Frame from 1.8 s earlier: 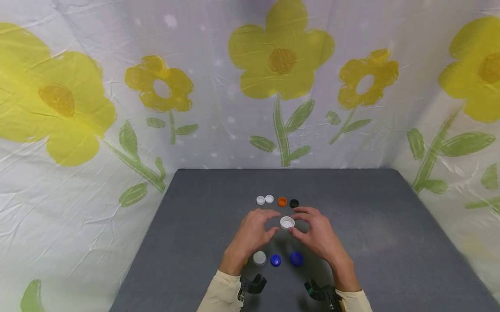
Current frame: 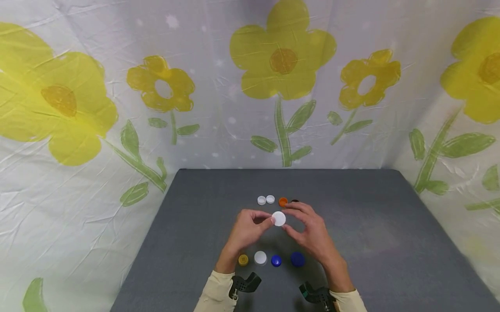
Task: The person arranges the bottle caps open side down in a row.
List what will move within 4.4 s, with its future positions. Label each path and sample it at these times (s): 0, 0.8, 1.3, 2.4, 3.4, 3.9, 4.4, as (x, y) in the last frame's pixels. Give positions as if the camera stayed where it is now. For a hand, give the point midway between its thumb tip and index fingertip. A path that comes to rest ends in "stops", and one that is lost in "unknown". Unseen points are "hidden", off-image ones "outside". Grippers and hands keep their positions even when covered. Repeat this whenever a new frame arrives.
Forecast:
large white bottle cap: (278, 218) (264, 213) (248, 222) (243, 237) stops
left hand: (270, 218) (258, 215) (241, 223) (235, 237) (245, 203) (251, 199) (254, 198)
right hand: (278, 219) (264, 216) (248, 223) (242, 236) (259, 203) (260, 196) (260, 198)

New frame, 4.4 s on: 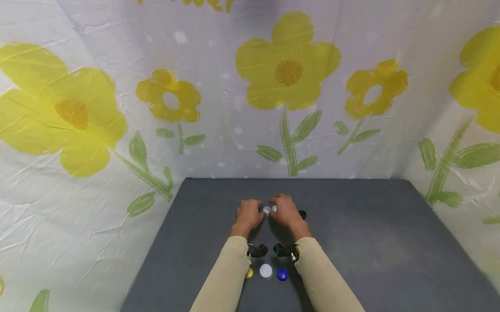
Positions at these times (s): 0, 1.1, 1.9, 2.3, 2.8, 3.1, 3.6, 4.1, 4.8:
small plain white bottle cap: (266, 210) (266, 210) (268, 210) (269, 216) (271, 221) (271, 224) (268, 218) stops
left hand: (259, 207) (260, 209) (262, 211) (262, 218) stops
right hand: (265, 207) (265, 209) (266, 211) (267, 217) (269, 223) (269, 225) (271, 217) (265, 220) (267, 220)

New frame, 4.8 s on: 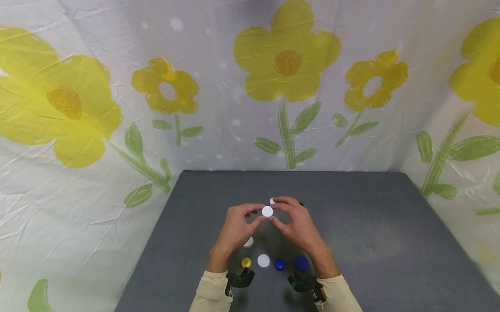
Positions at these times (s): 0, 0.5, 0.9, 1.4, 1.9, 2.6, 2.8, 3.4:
small plain white bottle cap: (267, 211) (262, 223) (262, 232) (262, 238) (262, 240) (262, 241) (262, 241) hidden
left hand: (260, 212) (256, 224) (255, 233) (255, 239) (255, 240) (257, 211) (259, 205) (264, 199)
right hand: (265, 213) (261, 224) (260, 232) (260, 238) (260, 240) (270, 209) (273, 202) (273, 199)

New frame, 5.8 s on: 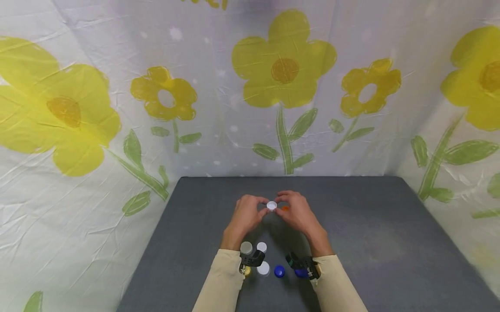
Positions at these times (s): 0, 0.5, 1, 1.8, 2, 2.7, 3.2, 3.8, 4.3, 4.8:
white bottle cap with green logo: (271, 205) (273, 217) (277, 221) (275, 219) (274, 217) (275, 215) (279, 215) (281, 227) (281, 239) (279, 246)
left hand: (266, 207) (267, 218) (268, 221) (268, 219) (268, 218) (268, 215) (273, 217) (274, 228) (274, 240) (272, 246)
right hand: (270, 206) (271, 218) (274, 222) (274, 219) (275, 216) (272, 216) (276, 217) (278, 228) (278, 240) (277, 246)

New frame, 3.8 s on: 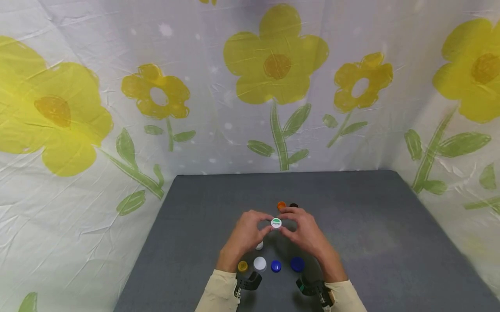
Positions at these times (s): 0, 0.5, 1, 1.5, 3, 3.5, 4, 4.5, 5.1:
white bottle cap with green logo: (276, 223) (276, 235) (275, 242) stops
left hand: (270, 224) (270, 237) (268, 242) (266, 233) (274, 207) (274, 205) (274, 200) (274, 201) (273, 211)
right hand: (273, 224) (273, 236) (272, 243) (276, 235) (281, 207) (280, 206) (280, 201) (279, 202) (278, 212)

